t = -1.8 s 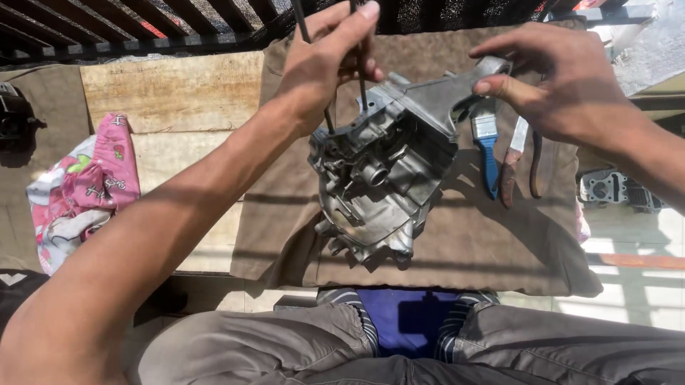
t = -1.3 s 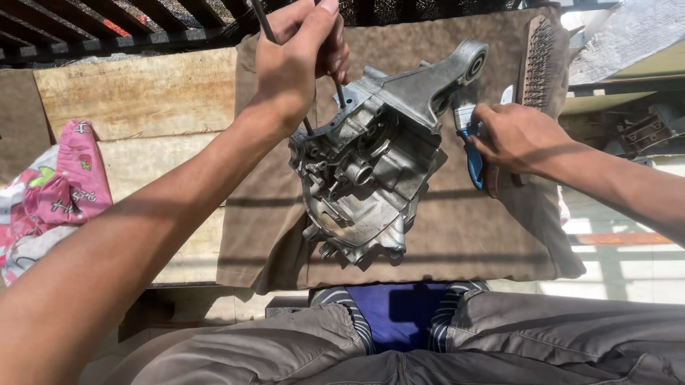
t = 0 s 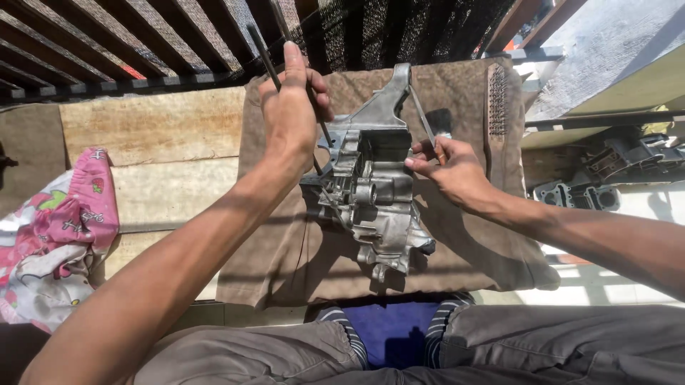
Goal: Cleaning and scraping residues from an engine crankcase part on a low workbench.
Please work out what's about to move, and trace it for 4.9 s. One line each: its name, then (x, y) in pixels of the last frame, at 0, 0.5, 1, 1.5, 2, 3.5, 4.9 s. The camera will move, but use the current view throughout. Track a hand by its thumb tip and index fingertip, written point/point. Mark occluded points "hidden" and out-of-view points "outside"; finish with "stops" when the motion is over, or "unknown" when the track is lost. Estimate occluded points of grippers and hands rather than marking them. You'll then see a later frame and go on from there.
wooden-handled knife: (427, 126) (443, 128) (422, 163) (411, 166) (417, 173) (413, 168) (416, 177)
left hand: (288, 45)/(324, 92) (303, 55)/(328, 90) (314, 82)/(321, 85) (297, 90)/(325, 101) (310, 92)/(333, 104) (307, 102)/(327, 104) (308, 104)/(325, 112)
right hand: (412, 163)/(416, 154) (448, 153)/(458, 164) (449, 173)/(432, 151) (454, 186)/(424, 156) (462, 184)/(426, 157) (461, 181)/(427, 161) (461, 191)/(425, 164)

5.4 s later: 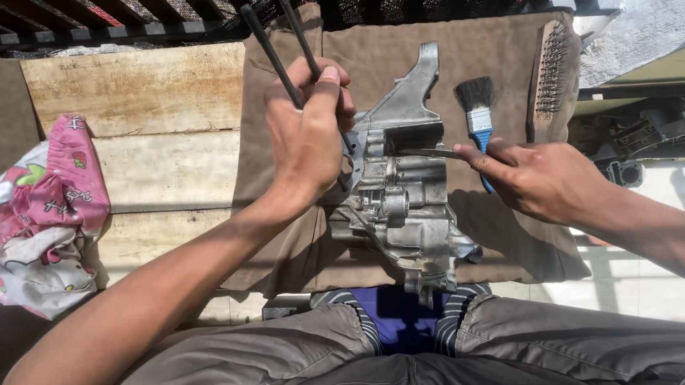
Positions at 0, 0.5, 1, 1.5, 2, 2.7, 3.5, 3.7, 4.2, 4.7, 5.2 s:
wooden-handled knife: (443, 153) (444, 146) (455, 145) (441, 147) (434, 153) (428, 153) (447, 149) stops
right hand: (495, 175)/(458, 142) (494, 175)/(458, 140) (505, 174)/(474, 135) (487, 169)/(461, 132) (480, 178)/(449, 142) (460, 181)/(440, 139) (487, 165)/(452, 136) (486, 166)/(455, 137) (494, 160)/(472, 143) (482, 161)/(463, 145) (469, 159)/(459, 146)

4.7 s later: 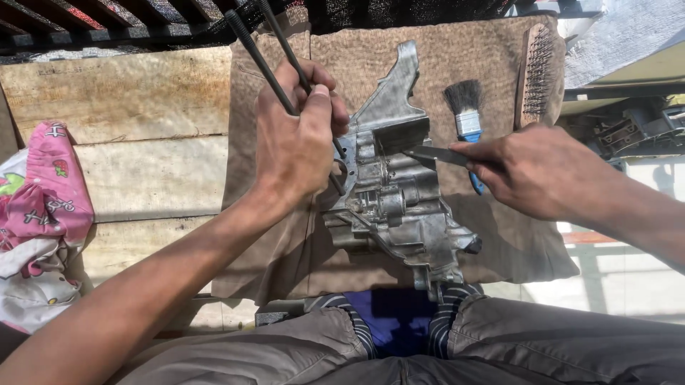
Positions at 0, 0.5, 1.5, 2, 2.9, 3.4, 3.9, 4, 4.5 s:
wooden-handled knife: (445, 155) (443, 153) (433, 159) (444, 156) (424, 153) (437, 146) (425, 149) (417, 152) (427, 148)
left hand: (321, 92)/(334, 83) (323, 94)/(337, 83) (328, 98)/(339, 89) (327, 107)/(342, 90) (323, 102)/(338, 85) (319, 98)/(332, 81) (327, 99)/(339, 80) (329, 97)/(339, 81) (323, 99)/(332, 79)
right hand: (474, 165)/(455, 149) (461, 163)/(451, 150) (460, 168)/(451, 156) (475, 171)/(481, 179) (451, 167)/(428, 141) (458, 160)/(442, 136) (448, 161)/(434, 139) (444, 166)/(428, 142) (457, 168)/(435, 141)

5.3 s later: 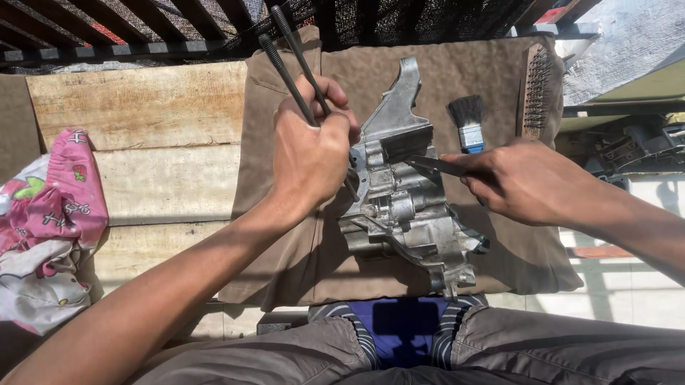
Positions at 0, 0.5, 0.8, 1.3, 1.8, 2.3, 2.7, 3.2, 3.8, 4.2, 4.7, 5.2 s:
silver engine crankcase with long studs: (401, 195) (403, 197) (403, 195) (400, 195) (399, 194) (396, 192) (390, 220) (378, 262) (373, 212) (399, 204) (395, 201) (393, 197)
wooden-handled knife: (442, 166) (445, 164) (433, 166) (426, 159) (428, 157) (419, 156) (441, 185) (438, 146) (432, 181) (437, 176) (433, 166) (426, 163)
left hand: (334, 119)/(346, 101) (339, 125)/(349, 105) (337, 124)/(344, 105) (326, 126)/(334, 106) (324, 124)/(334, 105) (316, 122)/(326, 103) (323, 146)/(333, 132) (329, 175)/(333, 174) (302, 76)/(323, 93) (334, 70)/(343, 85) (332, 65)/(341, 77) (329, 65)/(335, 77)
right hand: (474, 177)/(451, 162) (472, 173)/(451, 157) (466, 183)/(447, 165) (460, 184)/(433, 148) (474, 175)/(437, 151) (469, 177)/(431, 145) (460, 197)/(447, 171) (417, 180)/(434, 152) (485, 187)/(455, 171) (493, 191)/(454, 171) (497, 184)/(454, 168) (488, 184)/(439, 166)

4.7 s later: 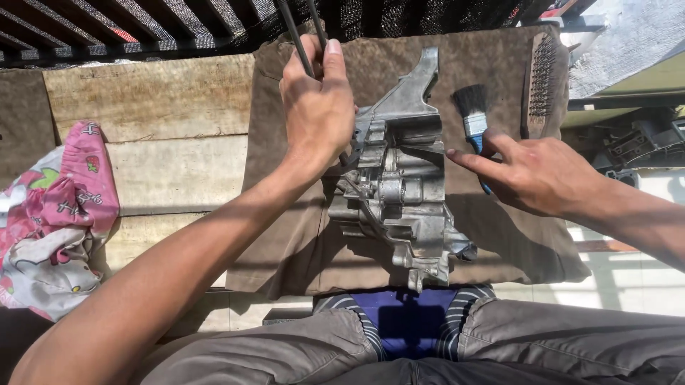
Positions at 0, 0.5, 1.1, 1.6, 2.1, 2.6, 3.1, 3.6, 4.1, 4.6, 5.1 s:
wooden-handled knife: (435, 151) (427, 148) (426, 154) (428, 164) (426, 165) (432, 149) (428, 154) (432, 159) (430, 152) (427, 164) (428, 150)
left hand: (331, 43)/(340, 57) (328, 44)/(335, 57) (328, 53)/(333, 58) (333, 56)/(337, 59) (327, 54)/(330, 57) (327, 54)/(330, 58) (327, 55)/(330, 57) (334, 53)/(334, 60) (335, 58)/(338, 59) (339, 59)/(342, 61) (347, 58)/(348, 57)
right hand: (499, 168)/(454, 152) (490, 168)/(440, 150) (490, 169)/(442, 151) (486, 172)/(442, 155) (479, 180)/(436, 158) (477, 169)/(436, 145) (473, 173)/(435, 151) (472, 176)/(441, 156) (476, 171)/(441, 150) (469, 175)/(437, 156) (461, 171)/(435, 151)

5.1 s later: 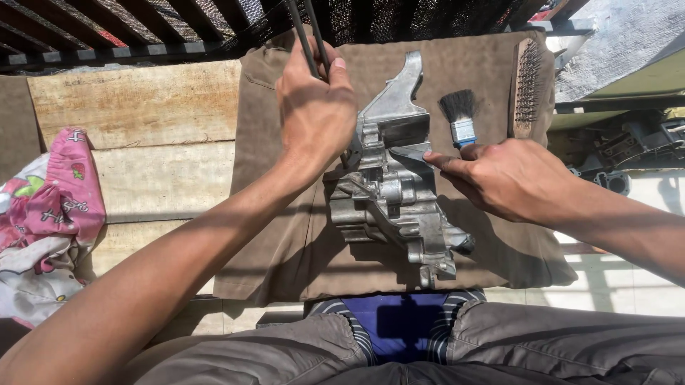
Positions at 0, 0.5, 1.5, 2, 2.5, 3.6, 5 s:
wooden-handled knife: (417, 154) (419, 148) (415, 147) (415, 150) (413, 148) (440, 145) (412, 146)
left hand: (335, 63)/(336, 62) (334, 66)/(331, 62) (319, 65)/(320, 56) (317, 72)/(318, 60) (310, 77)/(308, 66) (320, 81)/(317, 69) (319, 87)/(314, 74)
right hand: (450, 175)/(424, 155) (455, 165)/(436, 133) (455, 169)/(430, 138) (456, 174)/(429, 145) (446, 171)/(421, 141) (466, 167)/(453, 142) (452, 159)/(423, 134)

